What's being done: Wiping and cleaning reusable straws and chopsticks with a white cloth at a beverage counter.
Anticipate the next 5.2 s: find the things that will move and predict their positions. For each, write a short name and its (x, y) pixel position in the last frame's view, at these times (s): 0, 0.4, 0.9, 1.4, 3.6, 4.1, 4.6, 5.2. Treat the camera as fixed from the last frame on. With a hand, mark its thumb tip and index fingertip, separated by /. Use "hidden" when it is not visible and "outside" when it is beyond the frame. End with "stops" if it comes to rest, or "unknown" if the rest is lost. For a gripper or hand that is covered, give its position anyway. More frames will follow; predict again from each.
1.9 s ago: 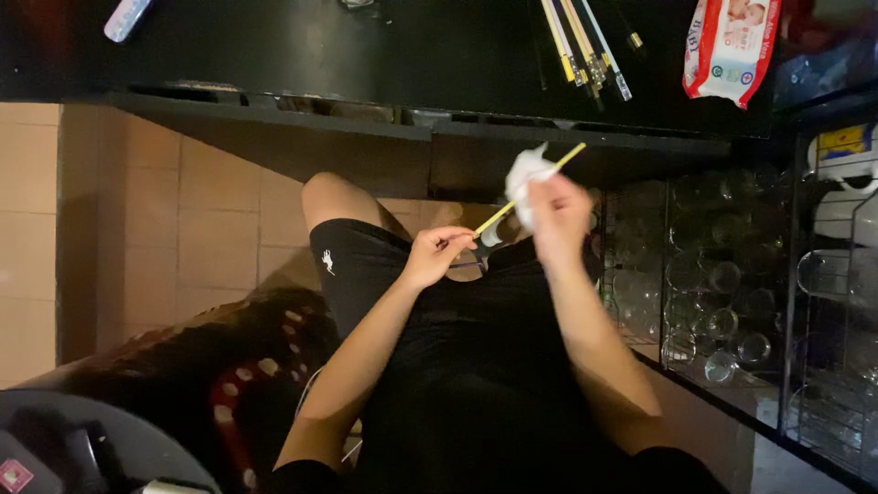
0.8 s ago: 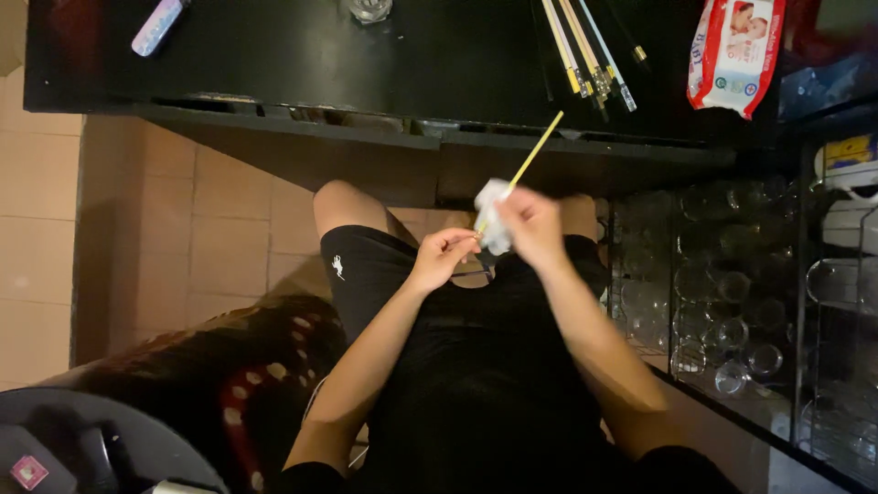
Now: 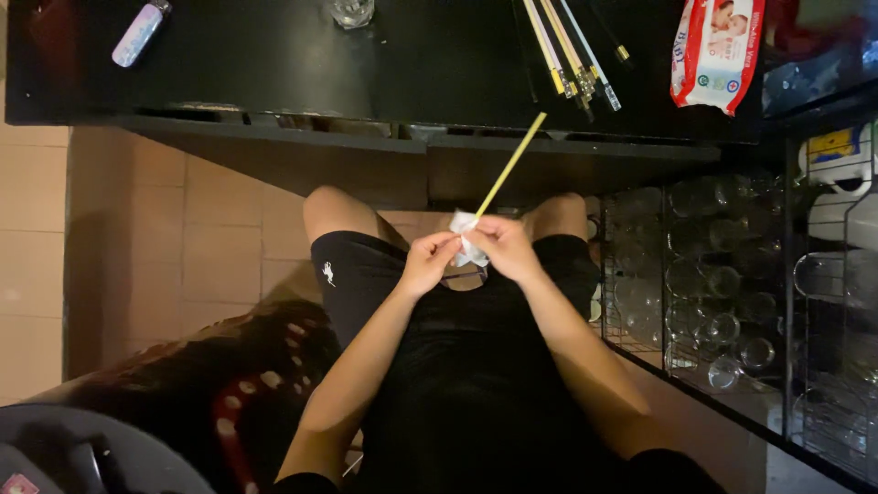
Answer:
white wet wipe: (468, 237) (552, 160) (471, 232) (628, 184) (525, 253) (521, 247) (524, 242) (509, 217)
yellow chopstick: (501, 180) (518, 198) (503, 184) (481, 164) (534, 50) stops
right hand: (469, 231)/(463, 227) (558, 158)/(550, 158) (476, 225)/(472, 222) (671, 169)/(665, 145) (538, 237)/(519, 227) (534, 235)/(514, 221) (537, 230)/(518, 220) (519, 227)/(514, 213)

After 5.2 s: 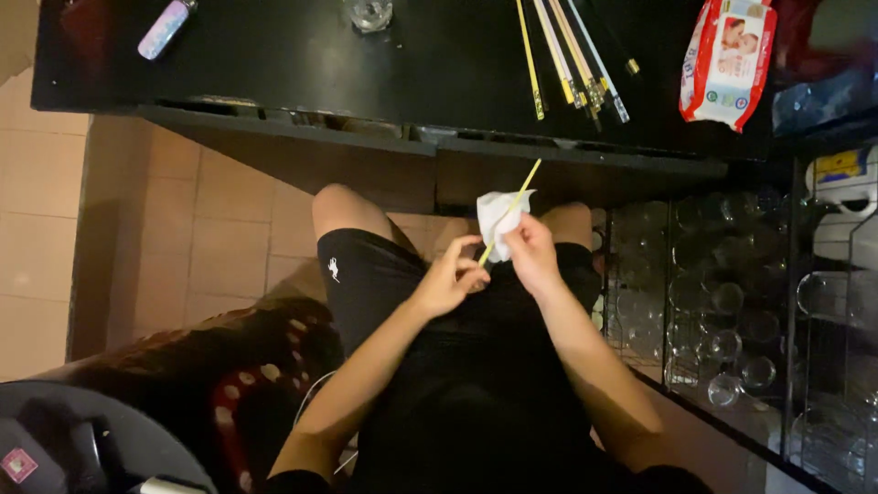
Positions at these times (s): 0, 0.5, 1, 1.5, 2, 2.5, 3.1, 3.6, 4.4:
white wet wipe: (499, 220) (504, 210) (529, 206) (466, 257) (505, 236) (503, 221) (481, 244) (508, 206) (509, 217)
yellow chopstick: (508, 215) (499, 221) (503, 230) (465, 247) (489, 250) (491, 244) (489, 237) stops
left hand: (482, 270)/(482, 254) (478, 268)/(482, 261) (478, 263)/(483, 256) (464, 264)/(471, 259) (475, 270)/(476, 266) (475, 272)/(479, 266) (469, 264)/(472, 255) (475, 272)/(477, 266) (466, 264)/(473, 257)
right hand: (509, 231)/(505, 216) (505, 222)/(499, 213) (532, 220)/(527, 208) (475, 258)/(471, 246) (504, 252)/(499, 240) (506, 237)/(503, 223) (485, 251)/(483, 240) (506, 221)/(505, 206) (506, 223)/(508, 211)

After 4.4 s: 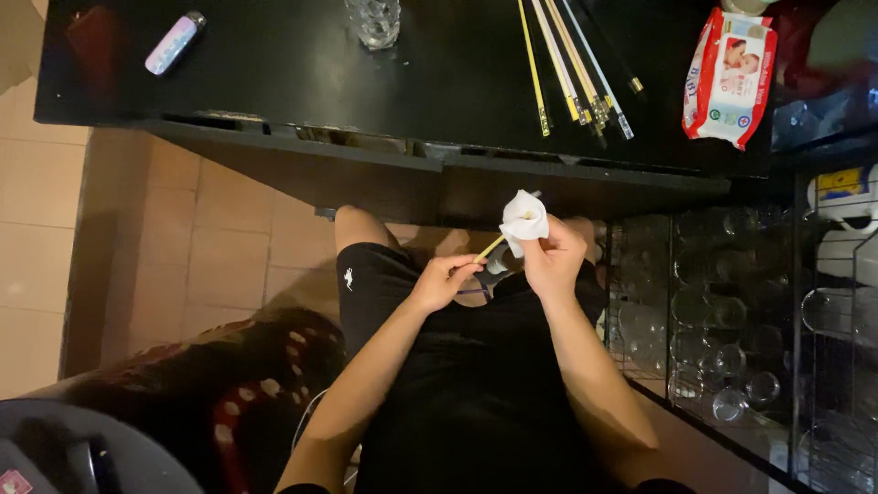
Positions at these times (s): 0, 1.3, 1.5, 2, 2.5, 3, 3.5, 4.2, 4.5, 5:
white wet wipe: (523, 220) (494, 242) (540, 198) (477, 253) (559, 211) (501, 226) (503, 223) (557, 188) (484, 229) (544, 190)
yellow chopstick: (499, 240) (506, 226) (512, 230) (501, 230) (517, 238) (512, 226) (507, 225) (511, 227) (501, 218) (510, 224)
left hand: (476, 267)/(484, 261) (475, 269)/(483, 264) (474, 267)/(485, 263) (471, 267)/(463, 263) (465, 262)/(472, 257) (467, 261)/(473, 261) (468, 265)/(470, 265) (470, 263)/(467, 259) (460, 253)/(467, 247) (470, 258)/(475, 254)
right hand: (519, 226)/(522, 214) (498, 243)/(494, 231) (537, 209)/(535, 199) (481, 255)/(478, 248) (555, 218)/(555, 209) (509, 234)/(506, 225) (503, 234)/(500, 227) (555, 194)/(550, 188) (483, 242)/(479, 235) (545, 195)/(542, 189)

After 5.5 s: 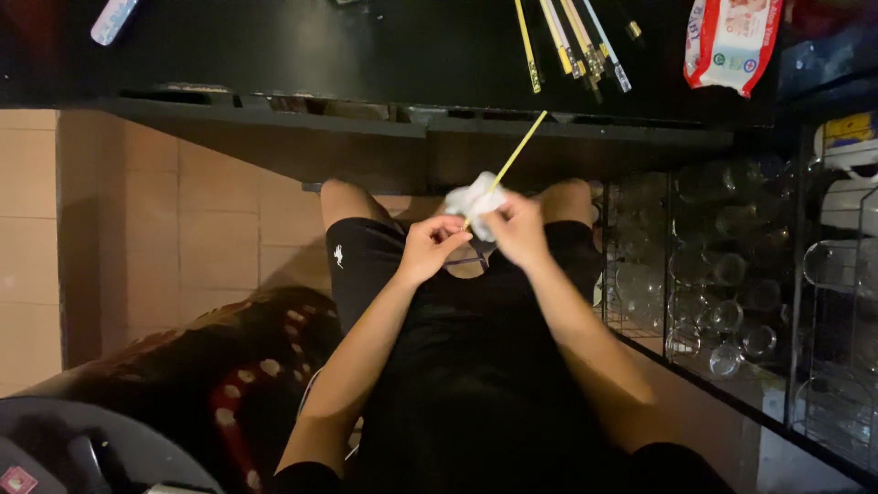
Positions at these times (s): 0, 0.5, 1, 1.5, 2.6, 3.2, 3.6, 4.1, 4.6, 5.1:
white wet wipe: (477, 203) (522, 161) (548, 150) (508, 170) (522, 189) (504, 197) (536, 162) (488, 203) (558, 146) (476, 221)
yellow chopstick: (499, 177) (505, 187) (512, 192) (508, 183) (517, 204) (516, 188) (514, 197) (507, 181) (518, 191) (508, 180)
right hand: (487, 210)/(483, 200) (517, 178)/(516, 167) (537, 167)/(535, 156) (507, 191)/(506, 185) (532, 199)/(530, 191) (508, 208)/(506, 199) (533, 177)/(531, 170) (486, 218)/(483, 211) (557, 154)/(555, 152) (480, 221)/(476, 213)

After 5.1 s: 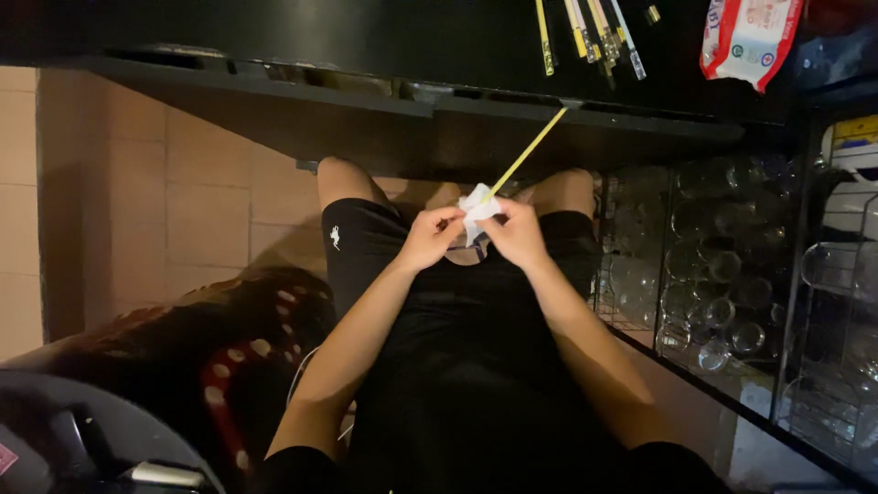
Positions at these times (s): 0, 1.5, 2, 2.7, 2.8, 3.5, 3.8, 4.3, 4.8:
white wet wipe: (479, 210) (489, 180) (571, 129) (550, 128) (579, 120) (551, 134) (560, 131) (516, 158) (489, 183)
right hand: (483, 209)/(479, 202) (487, 201)/(482, 193) (569, 134)/(566, 129) (541, 148)/(541, 132) (573, 126)/(568, 118) (552, 141)/(549, 130) (548, 146)/(549, 138) (521, 168)/(517, 158) (494, 198)/(490, 187)

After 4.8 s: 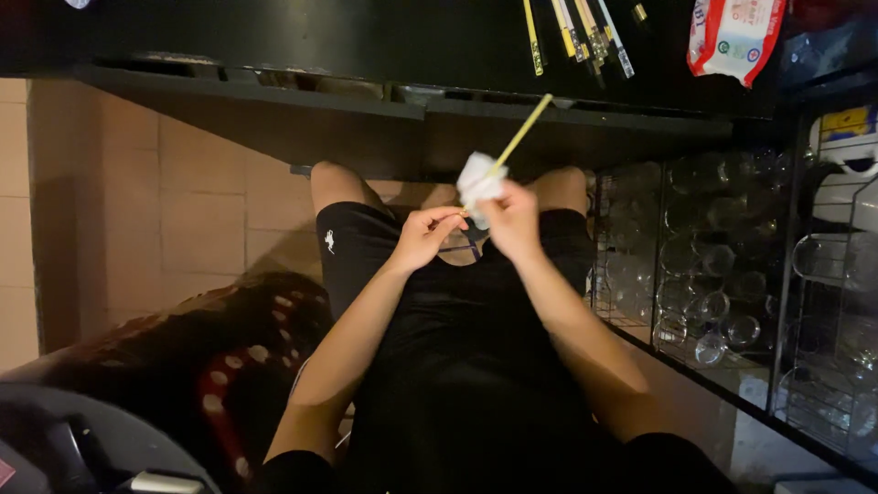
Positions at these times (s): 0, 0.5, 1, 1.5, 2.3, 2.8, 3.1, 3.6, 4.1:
white wet wipe: (480, 182) (560, 121) (474, 203) (663, 168) (553, 224) (544, 230) (537, 232) (532, 226) (510, 201)
yellow chopstick: (503, 158) (512, 174) (510, 153) (500, 140) outside stops
light blue chopstick: hidden hidden hidden hidden hidden hidden hidden (451, 17) (534, 198)
left hand: (457, 219)/(467, 213) (462, 224)/(466, 217) (463, 226)/(465, 222) (466, 216)/(473, 211) (511, 98)/(512, 68) outside outside (405, 202)/(418, 139) (475, 227)/(487, 230)
right hand: (486, 197)/(481, 187) (553, 133)/(551, 123) (478, 208)/(473, 200) (675, 147)/(673, 143) (571, 210)/(550, 196) (563, 213)/(548, 206) (557, 218)/(536, 208) (549, 207)/(533, 202) (519, 203)/(507, 191)

